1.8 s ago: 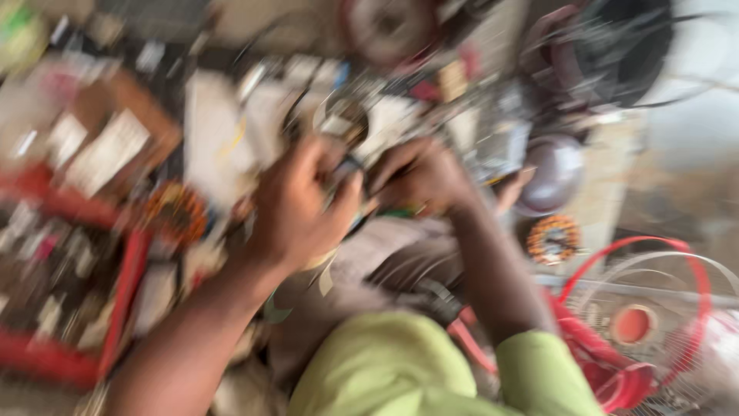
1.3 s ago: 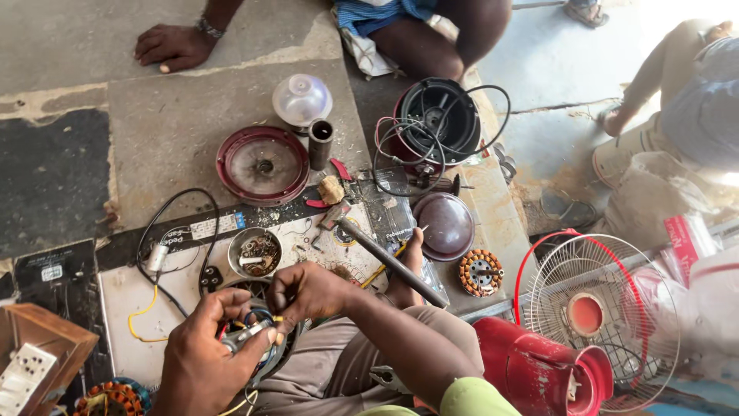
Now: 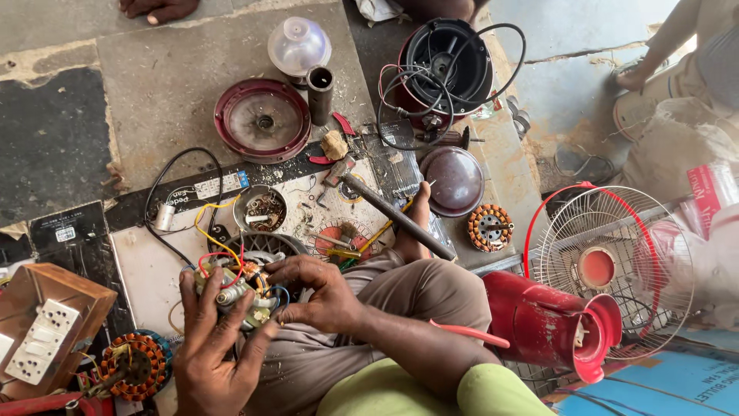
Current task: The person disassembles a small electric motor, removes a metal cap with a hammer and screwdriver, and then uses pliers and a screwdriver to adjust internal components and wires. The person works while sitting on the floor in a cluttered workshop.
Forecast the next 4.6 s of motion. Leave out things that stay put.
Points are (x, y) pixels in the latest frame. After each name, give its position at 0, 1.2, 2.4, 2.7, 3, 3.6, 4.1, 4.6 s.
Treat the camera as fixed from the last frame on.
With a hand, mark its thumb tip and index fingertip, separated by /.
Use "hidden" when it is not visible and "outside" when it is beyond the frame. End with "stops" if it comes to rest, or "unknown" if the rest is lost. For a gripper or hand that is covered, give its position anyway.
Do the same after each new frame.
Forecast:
small electric motor with wires: (240, 291) (229, 285) (251, 288) (248, 292) (248, 289) (249, 286) (252, 282) (254, 278)
left hand: (270, 326)/(252, 293) (248, 320)/(211, 291) (272, 332)/(248, 309) (269, 333)/(248, 310) (270, 331)/(248, 308) (275, 326)/(249, 304) (272, 318)/(252, 294) (268, 309)/(251, 287)
right hand: (277, 323)/(275, 283) (263, 326)/(246, 313) (292, 322)/(297, 313) (284, 323)/(297, 317) (281, 325)/(296, 320) (297, 328)/(281, 317) (292, 317)/(288, 305) (289, 317)/(287, 305)

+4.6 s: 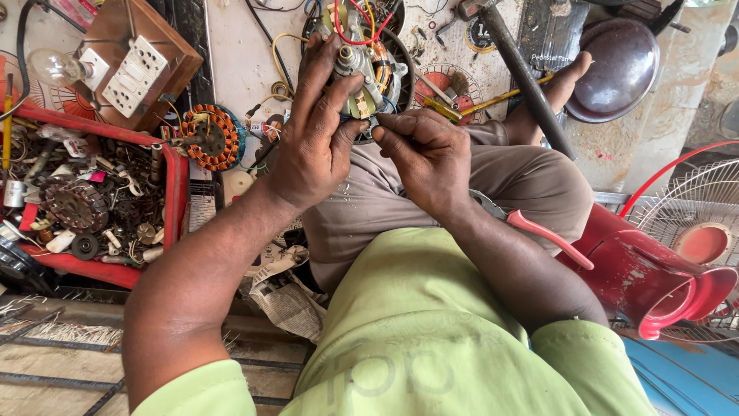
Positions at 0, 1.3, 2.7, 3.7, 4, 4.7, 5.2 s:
small electric motor with wires: (360, 69) (357, 71) (370, 93) (370, 87) (369, 87) (375, 97) (352, 72)
left hand: (359, 117)/(358, 75) (359, 115)/(355, 69) (385, 80)/(392, 53) (389, 74)/(387, 62) (384, 68)/(383, 56) (383, 74)/(385, 49) (354, 118)/(369, 82)
right hand: (377, 134)/(379, 122) (393, 99)/(394, 88) (400, 81)/(391, 67) (401, 71)/(392, 62) (393, 68)/(385, 60) (395, 75)/(387, 59) (395, 147)/(396, 132)

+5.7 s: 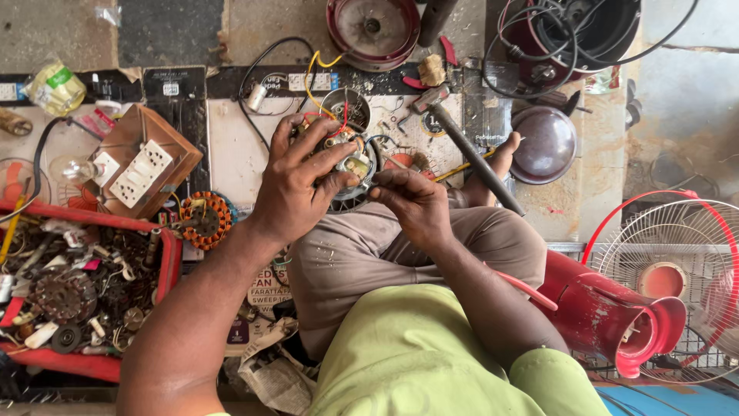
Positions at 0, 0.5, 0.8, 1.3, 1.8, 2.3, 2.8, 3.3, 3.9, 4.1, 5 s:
small electric motor with wires: (344, 159) (344, 156) (342, 154) (340, 151) (341, 154) (338, 153) (336, 151) (340, 148) (326, 141) (320, 137) (319, 144)
left hand: (357, 181)/(353, 147) (360, 176)/(355, 142) (362, 173)/(355, 139) (367, 176)/(358, 140) (367, 176)/(354, 143) (366, 179)/(352, 145) (362, 166)/(357, 140) (361, 171)/(349, 136) (331, 158)/(319, 118) (325, 159)/(313, 120) (334, 186)/(315, 143)
right hand: (372, 190)/(372, 176) (373, 186)/(373, 177) (372, 184)/(375, 173) (381, 186)/(379, 174) (381, 189)/(379, 179) (380, 183)/(377, 175) (379, 177)/(381, 168) (358, 171)/(370, 171) (348, 156)/(352, 139) (347, 152)/(349, 124) (363, 185)/(359, 170)

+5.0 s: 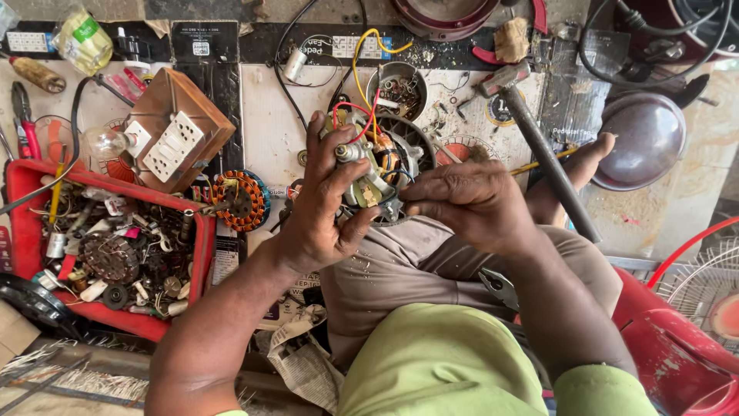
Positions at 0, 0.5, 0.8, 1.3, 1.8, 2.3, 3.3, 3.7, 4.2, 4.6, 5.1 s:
small electric motor with wires: (367, 164) (367, 163) (368, 164) (366, 163) (375, 174) (371, 193) (378, 166) (378, 166) (391, 190) stops
small carbon brush with spring: hidden hidden hidden hidden hidden hidden hidden hidden (423, 191) (437, 198) hidden
left hand: (380, 209)/(363, 163) (377, 210)/(361, 161) (378, 210)/(361, 162) (383, 205)/(370, 156) (372, 200)/(392, 167) (389, 229)/(346, 198) (333, 222)/(352, 177) (391, 220)/(382, 185) (407, 226)/(388, 223) (404, 230)/(387, 221) (404, 233)/(389, 221)
right hand: (413, 210)/(410, 193) (391, 201)/(406, 202) (384, 202)/(397, 201) (397, 207)/(394, 202) (418, 207)/(410, 193) (433, 143)/(408, 129) (449, 75)/(462, 64) (464, 111)/(466, 112) (434, 201)/(436, 191) (425, 202)/(430, 195) (422, 203)/(422, 193)

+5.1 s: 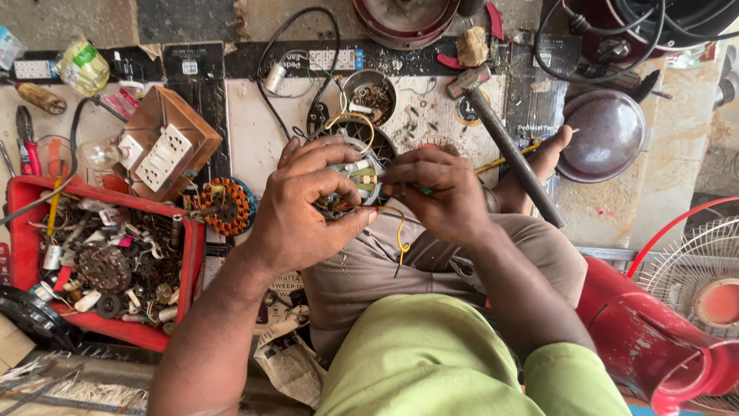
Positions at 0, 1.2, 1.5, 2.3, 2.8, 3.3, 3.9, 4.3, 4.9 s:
left hand: (367, 215)/(351, 204) (384, 187)/(383, 163) (384, 192)/(385, 170) (383, 186)/(384, 173) (378, 191)/(383, 167) (372, 175)/(372, 164) (375, 171)/(367, 156) (374, 173)/(365, 155) (391, 190)/(386, 171)
right hand: (386, 190)/(384, 179) (396, 187)/(390, 170) (398, 196)/(400, 179) (395, 192)/(393, 179) (392, 192)/(392, 181) (389, 190)/(388, 178) (381, 176)/(394, 152) (386, 182)/(392, 171) (406, 179)/(402, 173)

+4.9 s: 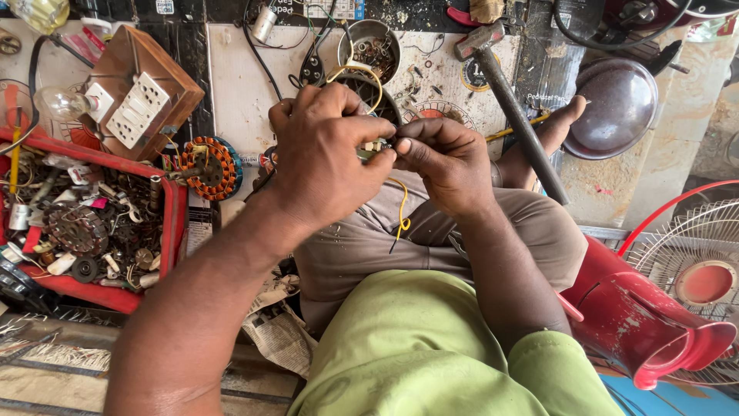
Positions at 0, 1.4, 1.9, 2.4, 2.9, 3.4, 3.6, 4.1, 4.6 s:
small electric motor with wires: (356, 139) (352, 143) (351, 145) (349, 144) (334, 138) stops
small carbon brush with spring: (389, 142) (388, 150) hidden hidden hidden hidden hidden (387, 163) (369, 183)
left hand: (391, 155)/(387, 133) (382, 161)/(384, 142) (377, 171)/(383, 146) (378, 185)/(382, 141) (381, 179)/(345, 122) (375, 169)/(359, 135) (377, 172)/(372, 154) (381, 172)/(360, 143) (370, 183)/(358, 157)
right hand: (408, 144)/(404, 137) (402, 161)/(399, 149) (393, 162)/(394, 160) (385, 165)/(393, 155) (387, 169)/(397, 152) (391, 158)/(405, 142) (388, 164)/(399, 149) (404, 156)/(411, 128) (384, 185)/(384, 180)

